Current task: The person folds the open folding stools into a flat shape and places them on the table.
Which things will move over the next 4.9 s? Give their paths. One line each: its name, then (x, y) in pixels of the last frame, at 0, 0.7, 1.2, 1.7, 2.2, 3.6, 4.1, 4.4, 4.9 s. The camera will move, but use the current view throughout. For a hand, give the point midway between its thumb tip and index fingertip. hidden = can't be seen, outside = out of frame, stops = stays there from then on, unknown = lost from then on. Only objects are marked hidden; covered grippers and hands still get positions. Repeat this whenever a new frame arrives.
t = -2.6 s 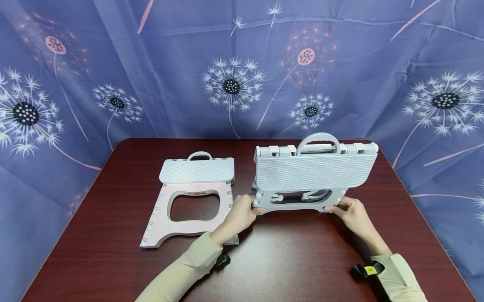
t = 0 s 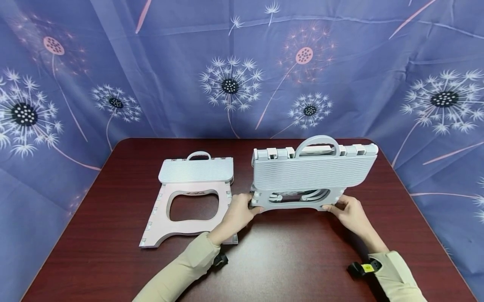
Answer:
left hand: (264, 208) (261, 205) (261, 206) (259, 207) (257, 207) (259, 197) stops

